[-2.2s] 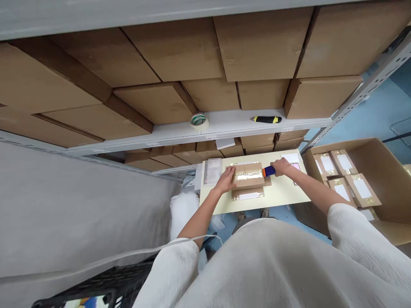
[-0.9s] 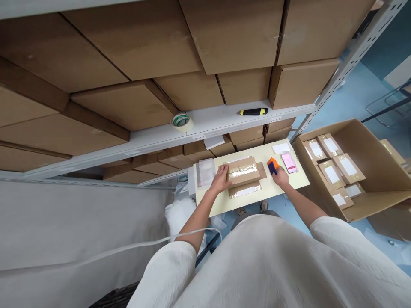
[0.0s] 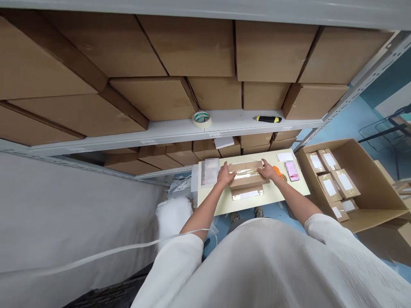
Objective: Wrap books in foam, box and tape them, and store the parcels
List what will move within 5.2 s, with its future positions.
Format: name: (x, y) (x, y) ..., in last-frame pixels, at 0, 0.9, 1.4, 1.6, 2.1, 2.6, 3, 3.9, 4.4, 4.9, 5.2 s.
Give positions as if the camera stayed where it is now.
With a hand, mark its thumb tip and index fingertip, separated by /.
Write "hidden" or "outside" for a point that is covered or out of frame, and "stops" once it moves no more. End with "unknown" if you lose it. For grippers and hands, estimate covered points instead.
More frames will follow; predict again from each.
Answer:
small cardboard box: (247, 176) (243, 168) (244, 172) (244, 171) (244, 167) (244, 169) stops
left hand: (235, 172)/(228, 162) (230, 176)/(228, 174) (229, 167)/(223, 163) (225, 162)/(222, 161) (222, 167)/(223, 169) (235, 171)/(239, 167) (236, 187)/(244, 176) (231, 185)/(224, 170) (205, 178)/(200, 172) unknown
right hand: (258, 169)/(262, 159) (258, 172)/(261, 170) (259, 166)/(259, 161) (261, 162)/(261, 159) (265, 162)/(261, 164) (260, 161)/(256, 160) (257, 177)/(253, 158) stops

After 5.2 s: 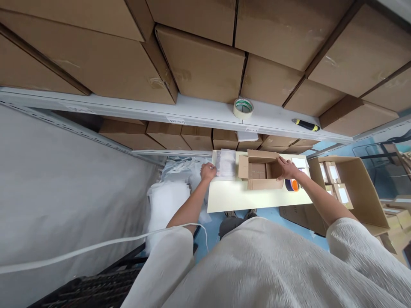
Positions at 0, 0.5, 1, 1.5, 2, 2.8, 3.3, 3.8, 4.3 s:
foam-wrapped book: (225, 163) (226, 165) (227, 166) (215, 165) (271, 158) (272, 170) stops
left hand: (214, 169)/(213, 168) (219, 169)/(214, 166) (223, 171)/(218, 167) (207, 171)/(198, 167) (257, 160)/(258, 155) (251, 157)/(253, 153) (237, 164)/(237, 160) (244, 185)/(249, 170) (251, 170)/(248, 168)

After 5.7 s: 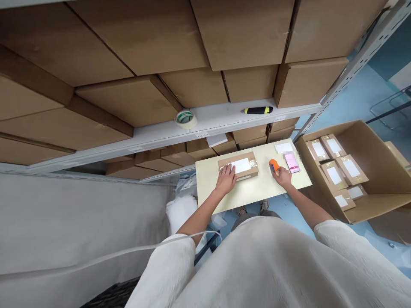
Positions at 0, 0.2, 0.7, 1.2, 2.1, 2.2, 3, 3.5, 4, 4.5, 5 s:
orange and blue tape dispenser: (274, 168) (274, 167) (273, 166) (250, 154) (242, 160) (242, 160) (235, 163) (237, 160) (237, 160) (236, 161) (235, 163)
left hand: (236, 176)/(235, 167) (236, 176)/(235, 167) (236, 176)/(236, 166) (232, 177)/(234, 168) (227, 160)/(226, 159) (230, 159)/(227, 159) (223, 165)/(214, 160) (208, 172)/(199, 170) (218, 169)/(212, 171) (220, 172)/(218, 169) (228, 174)/(227, 160)
right hand: (274, 173)/(277, 171) (273, 175)/(276, 175) (276, 172)/(276, 171) (261, 150)/(259, 152) (251, 153)/(250, 157) (251, 153)/(250, 157) (247, 170)/(241, 160) (251, 165)/(247, 158) stops

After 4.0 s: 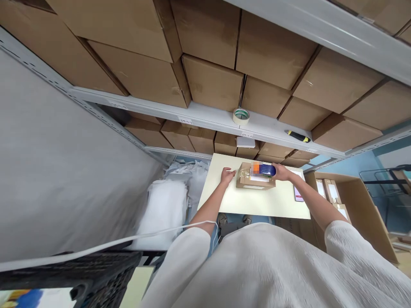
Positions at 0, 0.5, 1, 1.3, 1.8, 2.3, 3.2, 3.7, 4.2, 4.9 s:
orange and blue tape dispenser: (265, 169) (264, 170) (263, 170) (268, 172) (288, 176) (292, 178) (279, 175) (278, 180) (292, 177) (269, 128)
left hand: (237, 170)/(230, 169) (238, 173)/(237, 170) (246, 179)/(250, 166) (246, 179)/(250, 167) (246, 178)/(249, 167) (245, 178)/(248, 167) (249, 181)/(249, 166) stops
right hand: (272, 178)/(271, 170) (271, 178)/(270, 170) (272, 177)/(269, 171) (277, 179)/(276, 173) (298, 182)/(296, 177) (303, 183)/(301, 179) (287, 181)/(283, 175) (285, 187)/(280, 179) (299, 177)/(298, 182) (276, 136)/(273, 129)

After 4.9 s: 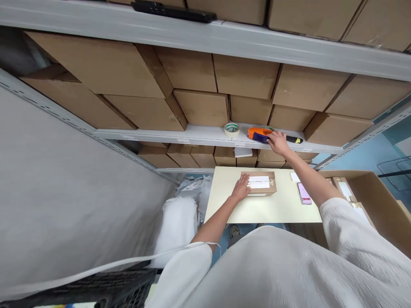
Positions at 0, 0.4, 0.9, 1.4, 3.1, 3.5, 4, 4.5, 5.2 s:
left hand: (250, 189)/(250, 175) (250, 189)/(250, 177) (259, 190)/(264, 179) (287, 190)/(291, 184) (302, 175)/(303, 172) (305, 175)/(303, 169) (302, 176)/(301, 170) (295, 173)/(296, 169) (284, 170)/(286, 166)
right hand: (267, 141)/(264, 135) (268, 142)/(268, 131) (289, 192)/(286, 187) (315, 193)/(311, 190) (307, 173)/(305, 175) (307, 174)/(305, 175) (308, 174)/(305, 174) (312, 175)/(308, 175) (316, 178)/(314, 178)

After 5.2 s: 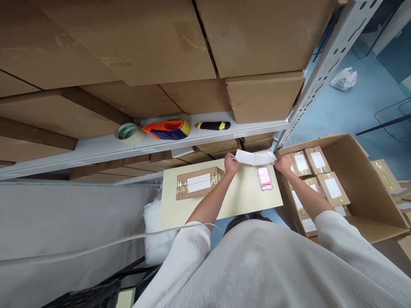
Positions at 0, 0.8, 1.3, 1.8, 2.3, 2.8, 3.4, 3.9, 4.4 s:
small cardboard box: (199, 183) (199, 183) (199, 183) (199, 183) (199, 183) (199, 187) (194, 189) stops
white shipping label: (250, 158) (238, 162) (216, 171) (193, 182) (198, 185) stops
left hand: (234, 162)/(234, 158) (234, 164)/(234, 159) (202, 176)/(200, 169) (176, 186)/(180, 186) (186, 188)/(184, 186) (185, 189)/(185, 185) (190, 194)/(196, 185) (197, 200)/(195, 182) (187, 198)/(182, 184)
right hand: (277, 162)/(276, 161) (262, 166)/(261, 164) (228, 173)/(228, 172) (201, 183)/(206, 178) (207, 183)/(208, 180) (208, 182)/(207, 175) (199, 190)/(200, 181) (201, 197)/(204, 180) (210, 192)/(216, 178)

